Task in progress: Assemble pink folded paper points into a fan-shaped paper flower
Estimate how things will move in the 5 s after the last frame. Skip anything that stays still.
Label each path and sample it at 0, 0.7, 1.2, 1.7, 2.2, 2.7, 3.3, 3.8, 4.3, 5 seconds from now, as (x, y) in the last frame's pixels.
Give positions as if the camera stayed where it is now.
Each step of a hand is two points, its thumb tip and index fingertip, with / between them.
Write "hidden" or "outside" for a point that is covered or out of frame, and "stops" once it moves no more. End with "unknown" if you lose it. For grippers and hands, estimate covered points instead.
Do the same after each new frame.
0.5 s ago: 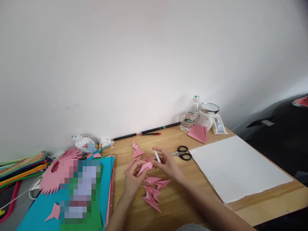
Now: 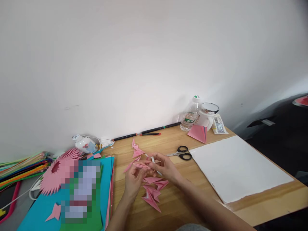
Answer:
pink folded paper point: (143, 166) (147, 162) stops
left hand: (147, 166)/(147, 167) (149, 165)/(148, 178) (150, 167)/(149, 181) (151, 168)/(151, 181) (153, 169)/(151, 180) (153, 171)/(151, 181) (154, 170)/(151, 179) (154, 171)/(152, 181) (152, 169)/(150, 178) (151, 169)/(147, 172)
right hand: (150, 164)/(149, 158) (150, 167)/(151, 172) (152, 170)/(151, 174) (154, 170)/(152, 174) (154, 171)/(154, 175) (154, 171)/(154, 175) (154, 170)/(155, 174) (155, 170)/(156, 175) (152, 170)/(152, 174) (153, 168)/(151, 170)

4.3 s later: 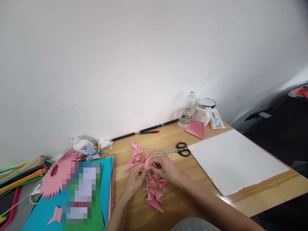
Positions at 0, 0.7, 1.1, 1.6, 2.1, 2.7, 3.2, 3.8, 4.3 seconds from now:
pink folded paper point: (148, 162) (148, 161) (148, 162) (148, 162) (147, 162) (147, 163) (147, 161) (144, 165) (142, 167)
left hand: (152, 167)/(149, 176) (150, 167)/(147, 170) (151, 168)/(148, 174) (152, 168)/(148, 174) (151, 168)/(146, 173) (150, 169)/(147, 176) (149, 168)/(148, 173) (151, 167)/(149, 166) (149, 167)/(148, 163)

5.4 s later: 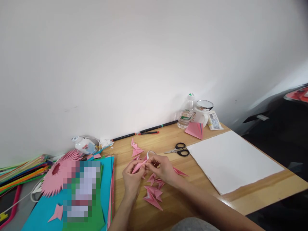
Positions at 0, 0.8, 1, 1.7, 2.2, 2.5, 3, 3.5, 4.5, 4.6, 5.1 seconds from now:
white tape roll: (153, 158) (161, 148) (153, 153) (157, 152) (153, 154) (152, 156) (154, 157) (156, 156) (153, 156) (154, 156) (157, 156)
pink folded paper point: (139, 167) (124, 162) (122, 163) (124, 164) hidden hidden hidden hidden hidden hidden hidden
left hand: (146, 165)/(143, 163) (131, 159)/(127, 158) (130, 159)/(126, 159) (131, 158)/(132, 158) (144, 165)/(141, 157) (142, 162)/(143, 166) (147, 164)/(149, 164) (146, 163)/(146, 160) (147, 165)/(142, 162) (148, 166)/(144, 161) (149, 168)/(148, 164)
right hand: (147, 164)/(148, 168) (156, 153)/(154, 151) (153, 162)/(143, 155) (154, 161)/(150, 154) (149, 161)/(151, 151) (150, 160)/(149, 156) (148, 164)/(150, 168) (149, 161)/(149, 164) (149, 161)/(149, 165) (148, 163)/(150, 166) (150, 164)/(151, 168)

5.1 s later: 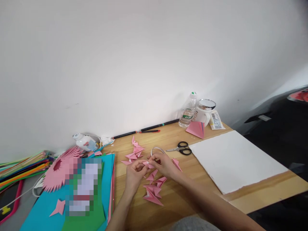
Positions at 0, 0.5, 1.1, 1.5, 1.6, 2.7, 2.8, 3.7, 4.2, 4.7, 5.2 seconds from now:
pink folded paper point: (148, 165) (147, 165) (147, 164) (146, 163) (146, 163) (146, 163) (147, 163) (146, 163) (147, 163) (148, 165) (151, 170)
right hand: (150, 162)/(151, 166) (150, 162)/(148, 165) (148, 162)/(144, 160) (151, 159)/(148, 159) (150, 159)/(151, 162) (149, 161)/(153, 162) (150, 161)/(153, 162) (150, 161)/(153, 163) (150, 160)/(154, 162) (150, 161)/(154, 162) (151, 163)/(153, 165)

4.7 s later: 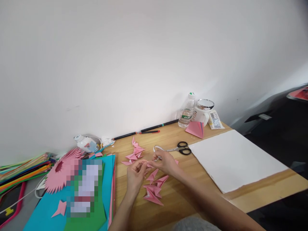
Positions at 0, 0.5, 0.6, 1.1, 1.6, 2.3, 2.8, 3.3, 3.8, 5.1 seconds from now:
white tape roll: (159, 153) (157, 154) (157, 155) (155, 156) (156, 157) (155, 154) (155, 155) (162, 147) (162, 147) (159, 153)
pink folded paper point: (148, 165) (152, 170) (151, 172) (148, 170) (150, 169) (149, 167) (148, 168) (151, 152) (152, 151) (150, 154)
left hand: (148, 163)/(148, 162) (149, 163)/(147, 165) (150, 164)/(147, 165) (150, 164)/(152, 159) (153, 165)/(156, 162) (148, 162)/(149, 160) (149, 163)/(148, 158) (133, 159)/(132, 153) (136, 159)/(139, 155) (147, 165)/(150, 165)
right hand: (150, 162)/(154, 163) (151, 163)/(153, 165) (151, 164)/(153, 166) (150, 164)/(151, 165) (151, 163)/(152, 165) (150, 163)/(150, 166) (148, 162)/(148, 153) (156, 151)/(158, 141) (157, 150)/(159, 140) (151, 158)/(152, 148)

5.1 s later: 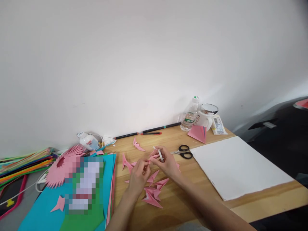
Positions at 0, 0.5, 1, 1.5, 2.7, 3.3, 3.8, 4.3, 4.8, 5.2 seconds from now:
white tape roll: (160, 155) (162, 148) (164, 154) (162, 155) (161, 153) (159, 156) (159, 154) (159, 155) (158, 158) (159, 155)
pink folded paper point: (148, 161) (148, 157) (148, 157) (147, 157) (145, 158) (148, 160) (142, 158) (148, 157) (149, 158) (142, 154)
left hand: (148, 166)/(150, 166) (149, 161)/(149, 163) (149, 162)/(149, 162) (149, 162)/(149, 162) (148, 162)/(145, 163) (151, 165)/(146, 165) (146, 161)/(142, 162) (148, 163)/(148, 161) (150, 164)/(150, 160) (142, 158)/(139, 151)
right hand: (152, 159)/(154, 150) (155, 155)/(152, 153) (153, 163)/(149, 165) (155, 165)/(155, 165) (152, 166)/(153, 167) (150, 169)/(152, 169) (151, 165)/(155, 167) (152, 165)/(151, 166) (153, 169)/(156, 160) (154, 166)/(154, 167)

